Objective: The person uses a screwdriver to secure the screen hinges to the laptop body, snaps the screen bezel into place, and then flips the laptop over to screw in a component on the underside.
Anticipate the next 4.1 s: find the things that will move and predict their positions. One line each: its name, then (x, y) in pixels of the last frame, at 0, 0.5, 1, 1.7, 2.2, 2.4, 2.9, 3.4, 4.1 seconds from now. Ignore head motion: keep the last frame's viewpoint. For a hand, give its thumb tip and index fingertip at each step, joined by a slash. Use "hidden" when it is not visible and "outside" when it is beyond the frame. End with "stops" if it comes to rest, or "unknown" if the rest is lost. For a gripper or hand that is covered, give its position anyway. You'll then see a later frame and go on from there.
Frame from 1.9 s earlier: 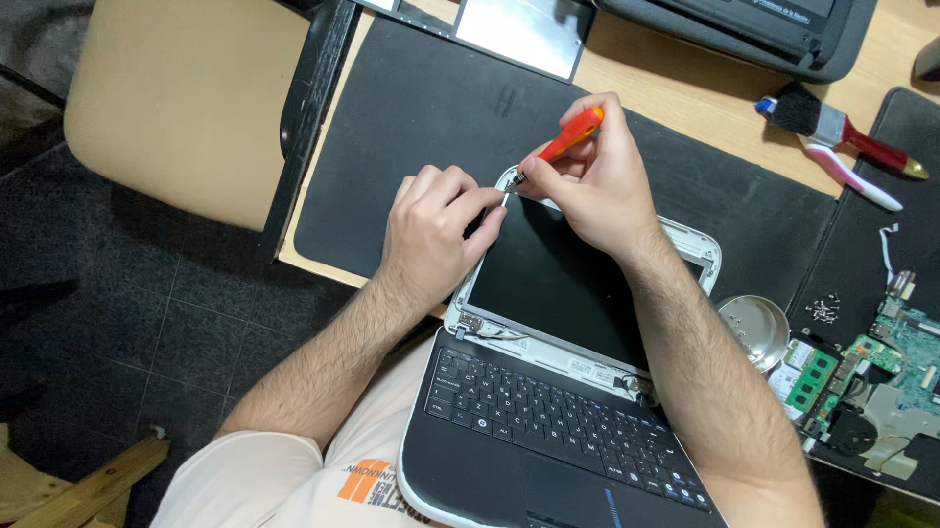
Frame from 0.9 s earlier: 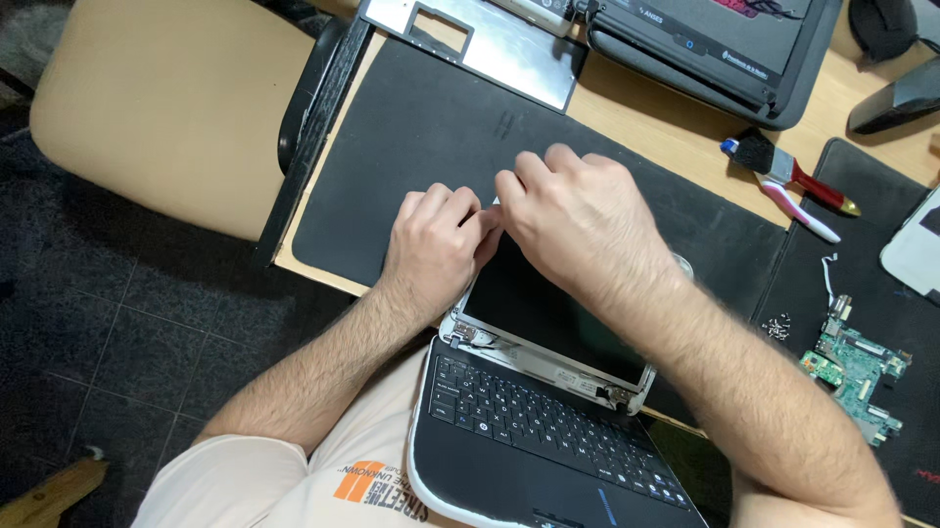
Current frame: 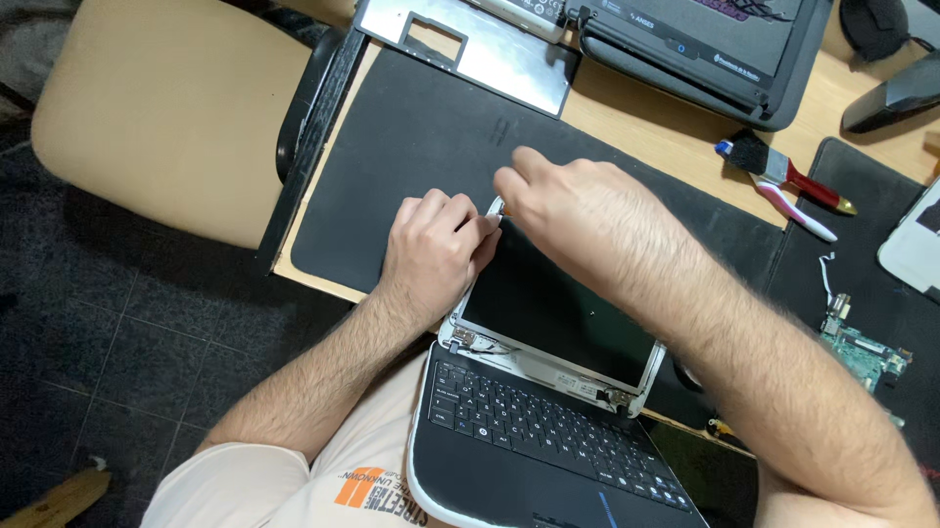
red and orange screwdriver: hidden hidden hidden hidden (695, 296) (680, 342) (711, 353) (665, 327) (736, 382)
tiny silver screw: (592, 312) (592, 312) (592, 312) (592, 312) (592, 312) (592, 312) (592, 312) (595, 313) (654, 358)
left hand: (496, 224)/(480, 233) (497, 223)/(481, 234) (494, 224)/(485, 231) (495, 223)/(481, 233) (499, 227)/(500, 223) (499, 225)/(499, 220) (581, 286)/(597, 279) (575, 322)/(602, 268) (588, 341)/(611, 281)
right hand: (521, 203)/(532, 202) (517, 205)/(516, 208) (522, 196)/(525, 198) (514, 194)/(510, 195) (689, 288)/(701, 293) (648, 334)/(697, 338) (699, 348)/(714, 340) (633, 323)/(664, 315) (702, 370)/(734, 367)

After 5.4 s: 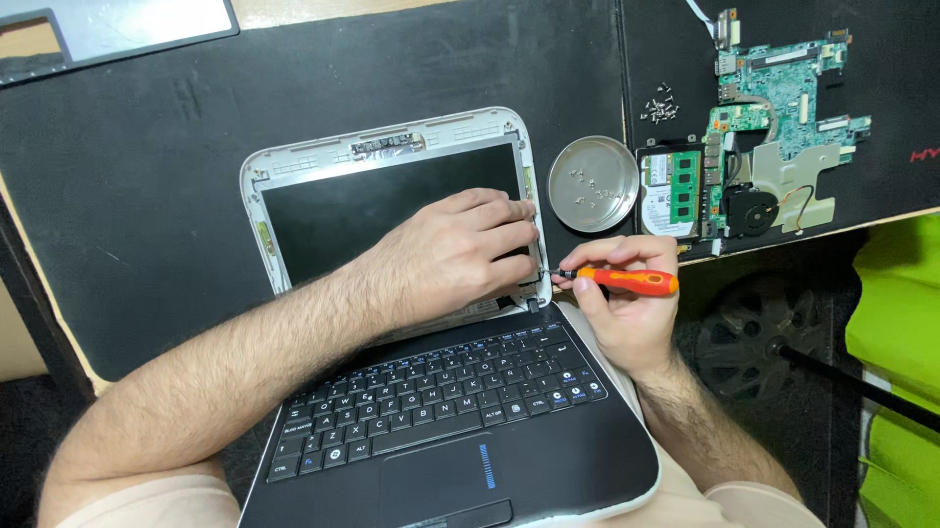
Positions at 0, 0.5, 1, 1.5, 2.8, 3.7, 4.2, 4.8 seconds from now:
red and orange screwdriver: (617, 279) (618, 274) (613, 270) (614, 271) (580, 276) (577, 277) (564, 275) (552, 274)
right hand: (580, 274)/(614, 253) (579, 272)/(616, 253) (578, 268)/(613, 251) (576, 268)/(612, 254) (565, 295)/(637, 293) (570, 291)/(624, 292) (628, 282)/(609, 298) (588, 290)/(595, 308)

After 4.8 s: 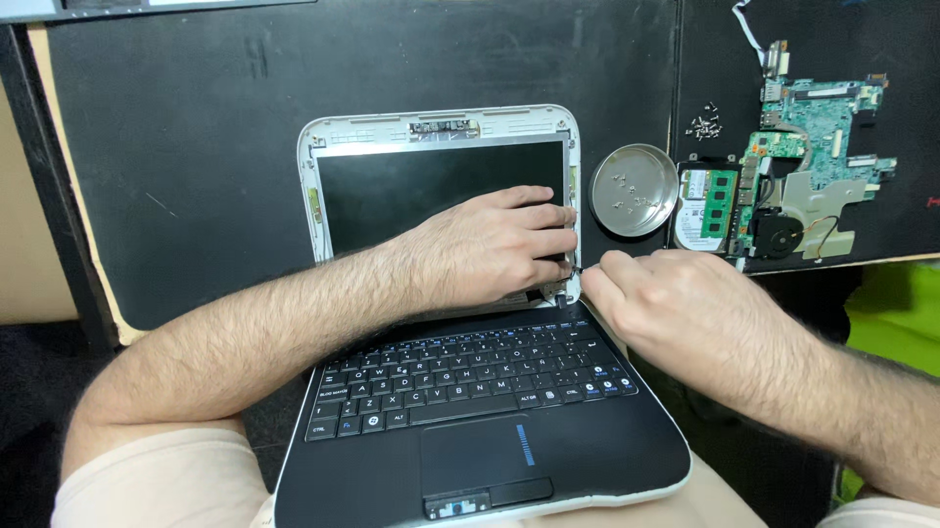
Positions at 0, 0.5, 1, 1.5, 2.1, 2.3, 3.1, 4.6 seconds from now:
red and orange screwdriver: (582, 271) (619, 272) (578, 98) (552, 56) (561, 73) (565, 80) stops
dark gray screen bezel: hidden hidden hidden outside outside outside (406, 29) (451, 157)
left hand: (549, 270)/(555, 272) (552, 285)/(550, 273) (463, 102)/(456, 113) (382, 12)/(364, 29) outside outside (268, 179)/(278, 175) (298, 270)/(287, 230)
right hand: (617, 289)/(624, 307) (620, 279)/(643, 280) (577, 113)/(569, 80) (560, 101)/(557, 56) outside outside (572, 120)/(592, 34) (577, 264)/(611, 176)

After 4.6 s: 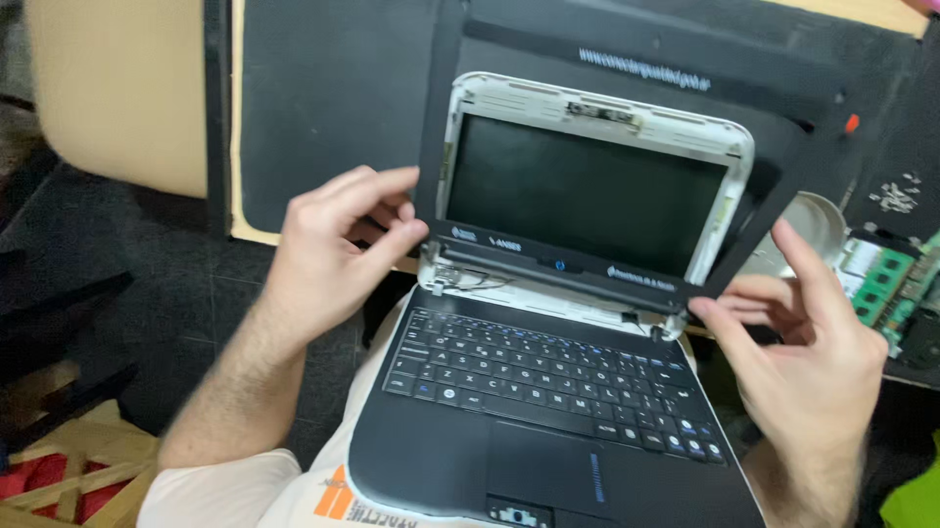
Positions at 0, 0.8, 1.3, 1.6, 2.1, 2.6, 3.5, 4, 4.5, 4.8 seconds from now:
small black and white laptop: (549, 315) (549, 315) (549, 315) (549, 315) (549, 315) (549, 315) (549, 315) (548, 308) (553, 296) (551, 293)
dark gray screen bezel: (609, 154) (591, 164) (587, 182) (583, 188) (582, 194) (588, 200) (588, 204) (578, 200) (589, 181) (587, 174)
left hand: (419, 223)/(423, 181) (422, 225)/(420, 169) (421, 246)/(419, 194) (419, 253)/(416, 200) (422, 267)/(417, 216) (426, 268)/(424, 224) (432, 268)/(424, 230) (431, 256)/(428, 209) (430, 250)/(435, 237) (430, 243)/(438, 224)
right hand: (699, 305)/(779, 224) (689, 295)/(764, 218) (683, 308)/(750, 225) (679, 318)/(741, 239) (675, 318)/(737, 246) (679, 324)/(759, 234) (672, 331)/(725, 232) (672, 323)/(719, 286) (694, 324)/(711, 271) (694, 313)/(713, 259)

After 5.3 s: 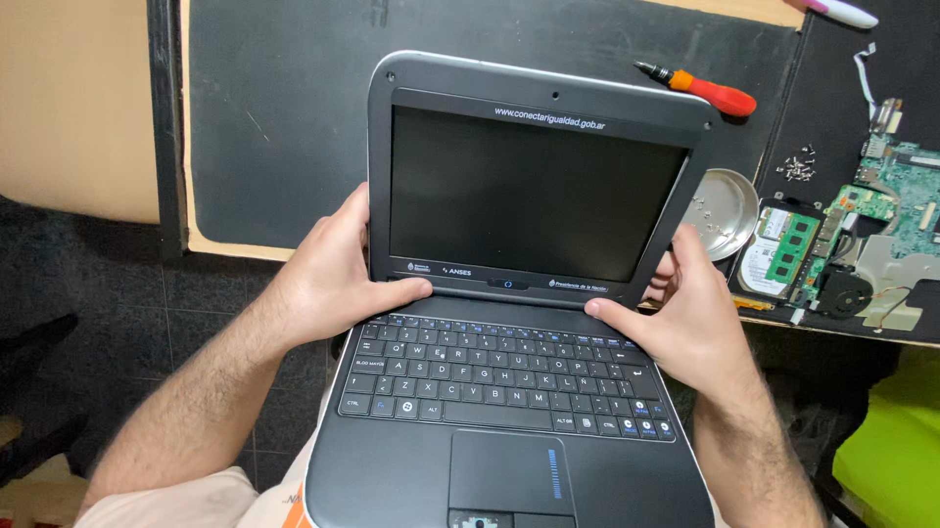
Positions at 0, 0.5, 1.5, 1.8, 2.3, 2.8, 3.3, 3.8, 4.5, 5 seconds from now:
small black and white laptop: (504, 302) (499, 304) (497, 306) (493, 309) (492, 309) (494, 309) (493, 310) (495, 312) (496, 315) (493, 320)
dark gray screen bezel: (529, 185) (524, 187) (520, 192) (512, 197) (501, 197) (504, 197) (509, 200) (514, 201) (509, 207) (505, 210)
left hand: (419, 287)/(405, 212) (411, 277)/(413, 217) (370, 248)/(333, 266) (345, 208)/(363, 196) (342, 206)/(364, 194) (347, 205)/(370, 194) (357, 142)/(389, 149) (374, 97)/(408, 103) (416, 80)/(442, 100) (451, 88)/(476, 94)
right hand: (593, 312)/(634, 243) (609, 312)/(618, 236) (633, 247)/(623, 232) (632, 250)/(621, 212) (639, 213)/(620, 184) (661, 142)/(648, 124) (665, 101)/(647, 81) (665, 102)/(643, 90) (612, 106)/(606, 104) (594, 110)/(576, 99)

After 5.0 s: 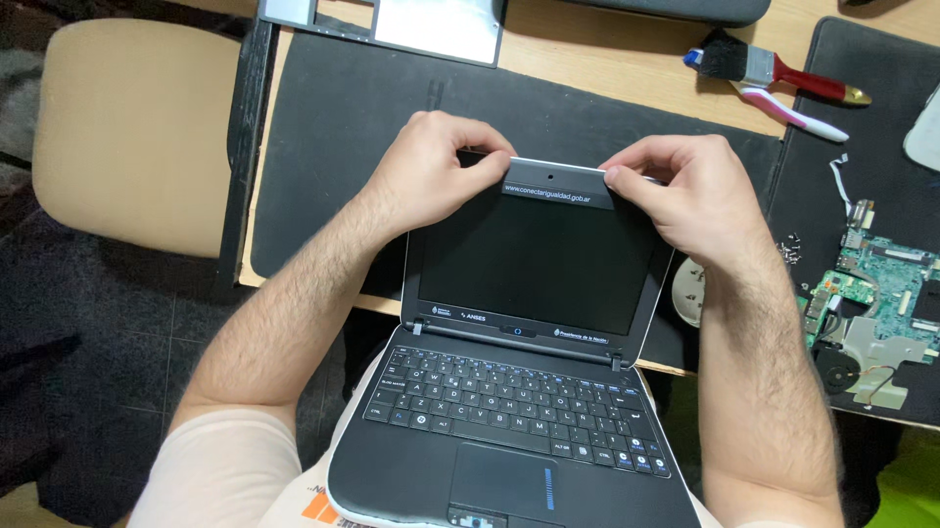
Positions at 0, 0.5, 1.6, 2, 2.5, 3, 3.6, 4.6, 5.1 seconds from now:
red and orange screwdriver: (704, 177) (704, 177) (704, 177) (702, 175) (873, 272) (777, 299) (663, 265) (479, 224) (476, 243)
tiny silver screw: hidden hidden hidden hidden hidden (702, 273) (570, 288) (440, 277) (435, 274)
left hand: (499, 154)/(518, 160) (514, 156)/(517, 170) (441, 180)/(453, 154) (469, 186)/(490, 165) (500, 197)/(525, 170) (446, 237)/(442, 163) (427, 228)/(432, 218) (442, 277)/(434, 273) (440, 276)/(430, 277)
right hand: (614, 180)/(600, 170) (592, 173)/(589, 182) (609, 229)/(618, 188) (704, 197)/(713, 171) (902, 278)/(891, 264) (746, 287)/(783, 290) (634, 268)/(679, 243) (470, 235)/(491, 200) (461, 261)/(492, 225)

